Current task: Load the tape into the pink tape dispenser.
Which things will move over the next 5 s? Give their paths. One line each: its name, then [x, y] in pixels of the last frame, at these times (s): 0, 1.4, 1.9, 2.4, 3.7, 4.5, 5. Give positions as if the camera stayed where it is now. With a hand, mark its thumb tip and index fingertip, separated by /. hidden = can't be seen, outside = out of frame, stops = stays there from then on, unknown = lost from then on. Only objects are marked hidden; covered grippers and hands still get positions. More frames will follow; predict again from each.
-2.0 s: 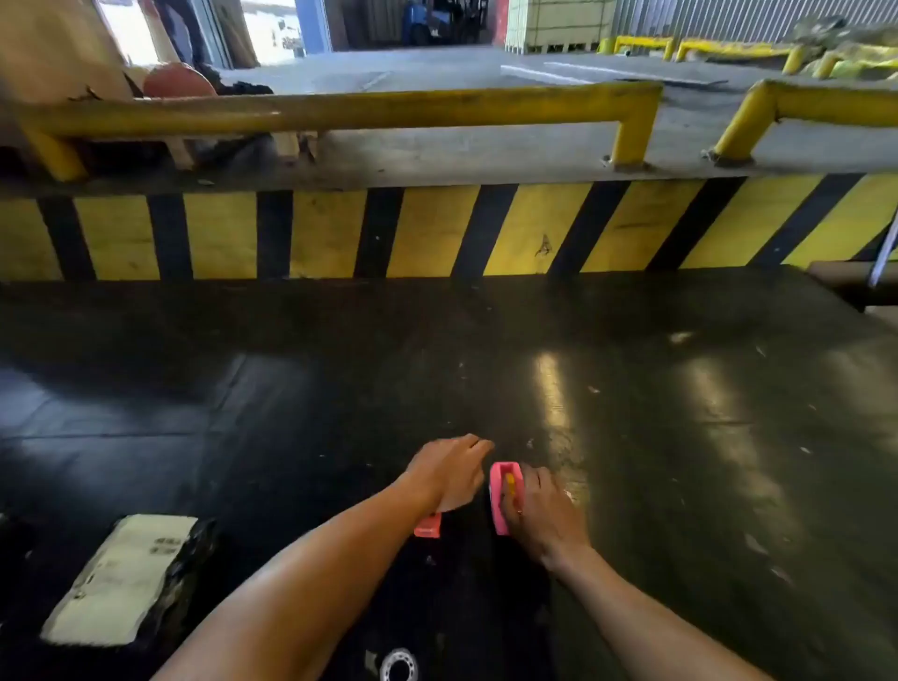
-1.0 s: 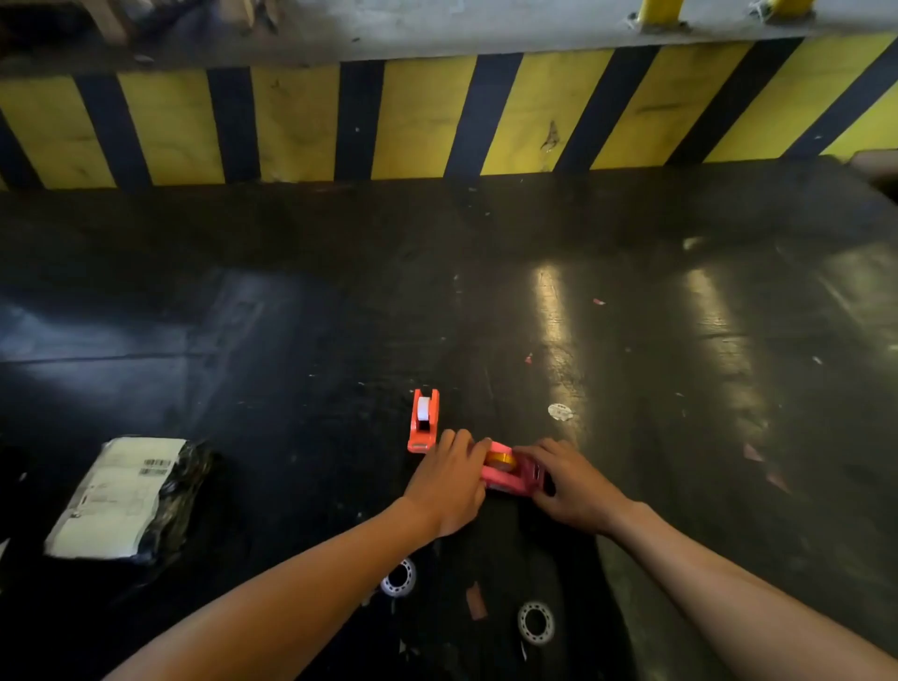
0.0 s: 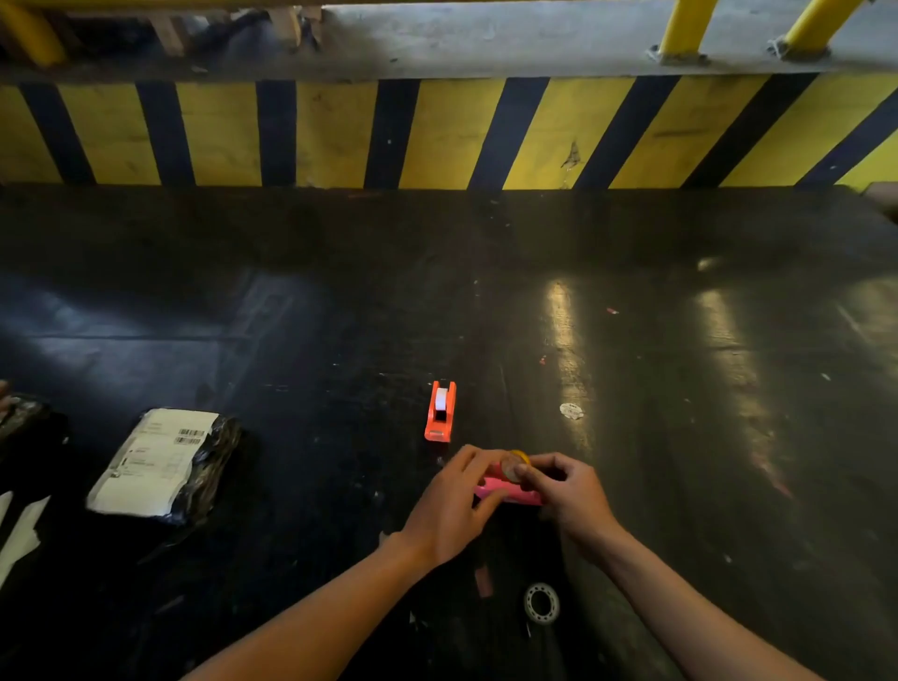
yellow tape roll: [515, 465] [570, 552] stops
clear tape roll: [542, 602] hidden [494, 506] [484, 488] [478, 489] [492, 498] [509, 465]
clear plastic spindle: hidden [467, 493] [466, 494] [474, 486] [478, 489] [492, 498] [507, 466]
left hand: [505, 490]/[512, 453] [469, 503]/[472, 478] [466, 502]/[468, 480] [473, 495]/[478, 472] [477, 490]/[479, 473] [490, 506]/[489, 488] [505, 486]/[502, 435]
right hand: [515, 466]/[517, 466] [494, 596]/[523, 560] [487, 524]/[485, 490] [483, 501]/[475, 467] [491, 493]/[480, 471] [496, 501]/[498, 483] [512, 470]/[514, 462]

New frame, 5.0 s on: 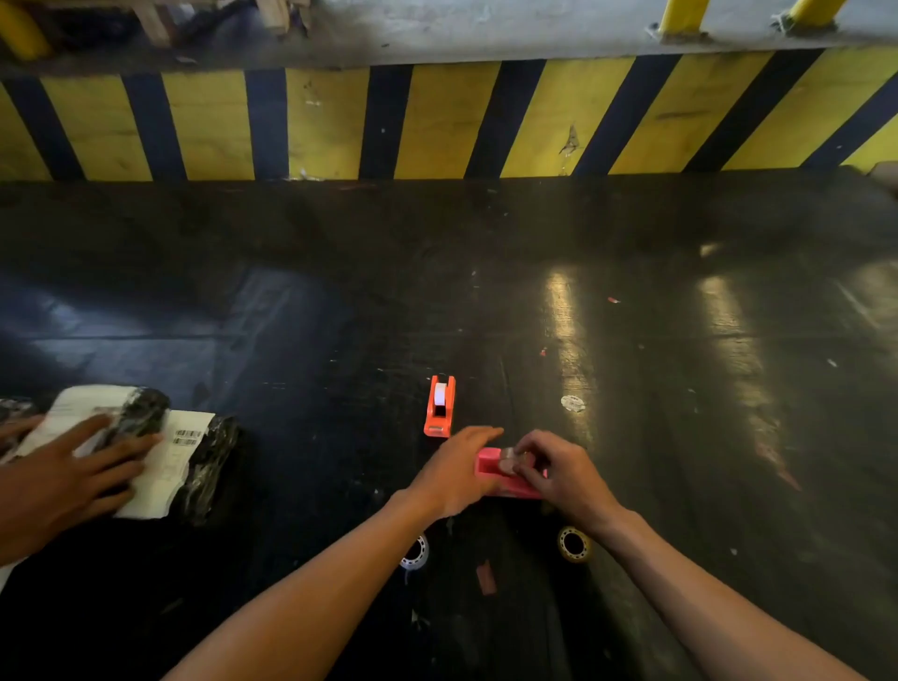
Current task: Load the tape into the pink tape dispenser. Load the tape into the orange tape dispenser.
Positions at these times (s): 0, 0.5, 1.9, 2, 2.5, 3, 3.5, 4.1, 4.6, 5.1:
pink tape dispenser: [508, 475] [502, 481] [509, 489] [510, 490] [510, 489] [510, 490] [498, 484] [532, 394] [534, 402] [534, 402]
orange tape dispenser body: [441, 406] [441, 406] [441, 406] [441, 406] [441, 406] [441, 406] [441, 406] [441, 406] [441, 406] [466, 450]
orange dispenser side cover: [431, 404] [431, 404] [431, 404] [431, 404] [431, 404] [431, 404] [431, 404] [431, 404] [431, 404] [452, 447]
clear tape roll: [509, 461] [498, 471] [503, 479] [502, 478] [504, 478] [504, 478] [500, 477] [536, 392] stops
thin white tape roll: [441, 395] [441, 395] [441, 395] [441, 395] [441, 395] [441, 395] [441, 395] [441, 395] [441, 395] [463, 432]
left hand: [506, 482]/[502, 430] [497, 490]/[503, 454] [497, 483]/[502, 465] [497, 483]/[502, 465] [495, 484]/[502, 470] [496, 483]/[503, 470] [432, 467]/[441, 425] [407, 463]/[382, 427] [431, 403]/[418, 383] [447, 441]/[448, 436]
right hand: [513, 466]/[514, 457] [500, 489]/[498, 480] [554, 479]/[551, 473] [558, 486]/[560, 476] [545, 490]/[543, 486] [548, 493]/[543, 482] [511, 507]/[507, 448] [513, 413]/[554, 404] [464, 410]/[483, 384] [468, 441]/[470, 437]

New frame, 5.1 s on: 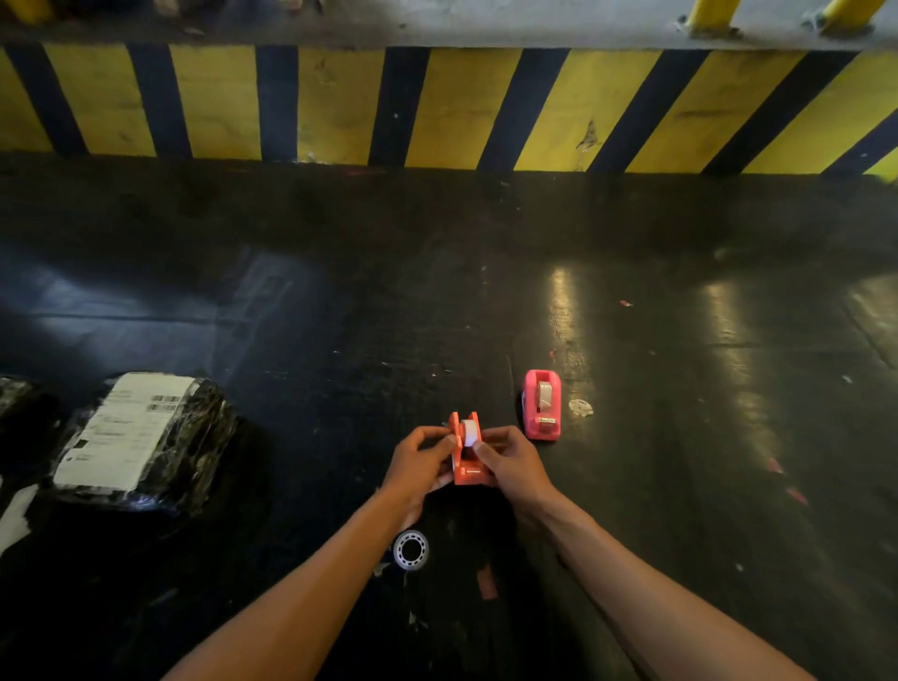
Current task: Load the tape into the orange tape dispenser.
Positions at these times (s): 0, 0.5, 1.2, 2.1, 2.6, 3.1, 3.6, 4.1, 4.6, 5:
orange tape dispenser body: [470, 451] [474, 463] [495, 473] [498, 475] [486, 486] [464, 511] [467, 514] [478, 498] [473, 490] [472, 491]
orange dispenser side cover: [456, 448] [459, 462] [400, 457] [387, 471] [387, 471] [387, 471] [387, 471] [397, 456] [438, 490] [444, 497]
thin white tape roll: [469, 433] [473, 444] [488, 454] [431, 488] stops
thick white tape roll: [410, 549] [410, 549] [410, 549] [410, 549] [423, 530] [453, 491] [460, 494] [474, 476] [471, 470] [470, 468]
left hand: [452, 442]/[453, 436] [462, 454]/[457, 442] [424, 452]/[410, 437] [443, 493]/[444, 465] [435, 541]/[439, 518] [451, 488]/[453, 476] [461, 491]/[462, 476] [408, 454]/[393, 435] [448, 468]/[447, 452] [457, 476]/[449, 448]
right hand: [473, 442]/[476, 438] [480, 451]/[480, 439] [495, 462]/[494, 447] [502, 466]/[502, 451] [487, 480]/[487, 463] [464, 505]/[458, 475] [473, 503]/[464, 479] [487, 488]/[478, 465] [480, 481]/[475, 452] [479, 480]/[474, 451]

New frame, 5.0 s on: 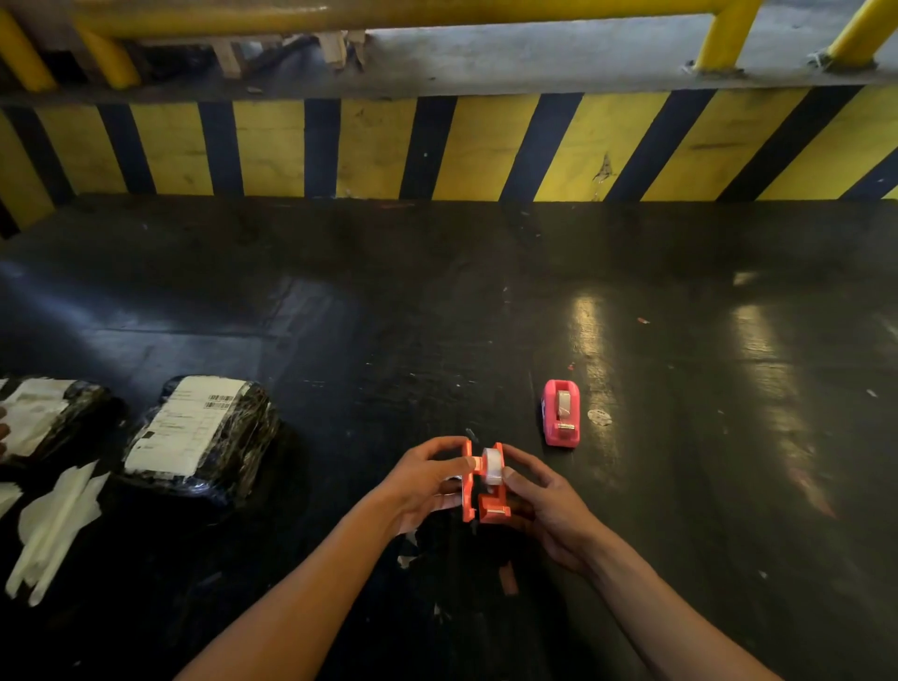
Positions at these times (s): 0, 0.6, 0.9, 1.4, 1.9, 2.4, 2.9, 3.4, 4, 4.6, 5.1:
orange tape dispenser body: [494, 486] [481, 492] [480, 485] [463, 482] [467, 537] [466, 536] [468, 537] [469, 536] [467, 536] [462, 501] [507, 414]
orange dispenser side cover: [469, 480] [466, 490] [465, 483] [454, 492] [464, 549] [463, 549] [467, 549] [467, 547] [464, 548] [453, 508] [498, 414]
thick white tape roll: [492, 466] [479, 474] [477, 464] [457, 472] [458, 532] [456, 531] [457, 532] [457, 531] [455, 529] [469, 487] [488, 442]
left hand: [480, 469]/[472, 446] [469, 474]/[468, 456] [464, 468]/[465, 451] [458, 485]/[440, 449] [461, 551]/[462, 510] [460, 551]/[461, 509] [460, 552]/[462, 510] [459, 553]/[462, 511] [419, 550]/[448, 491] [394, 507]/[377, 470] [396, 508]/[378, 471]
right hand: [501, 474]/[496, 449] [489, 480]/[483, 454] [487, 469]/[479, 446] [476, 509]/[476, 475] [479, 539]/[479, 516] [471, 524]/[481, 537] [509, 524]/[515, 532] [505, 535]/[510, 549] [524, 501]/[514, 489] [456, 512]/[446, 460] [485, 408]/[503, 385]

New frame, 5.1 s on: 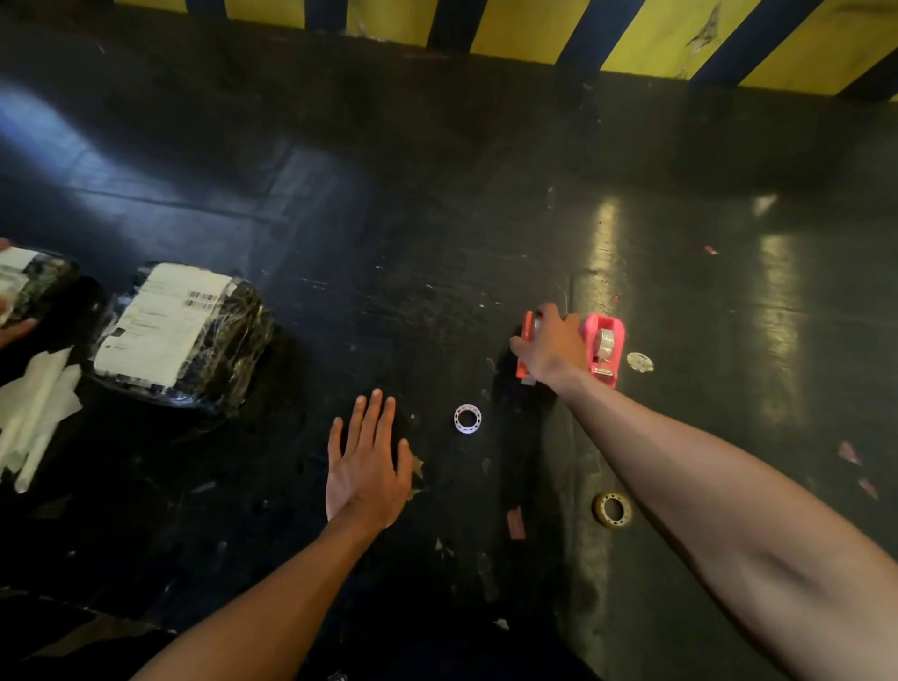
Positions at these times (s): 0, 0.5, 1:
thick white tape roll: [514, 383] [539, 337] [539, 337]
left hand: [403, 437]/[384, 395] [423, 439]/[404, 391] [466, 426]/[476, 389]
right hand: [512, 339]/[535, 314] [531, 395]/[551, 356] [570, 512]/[558, 463]

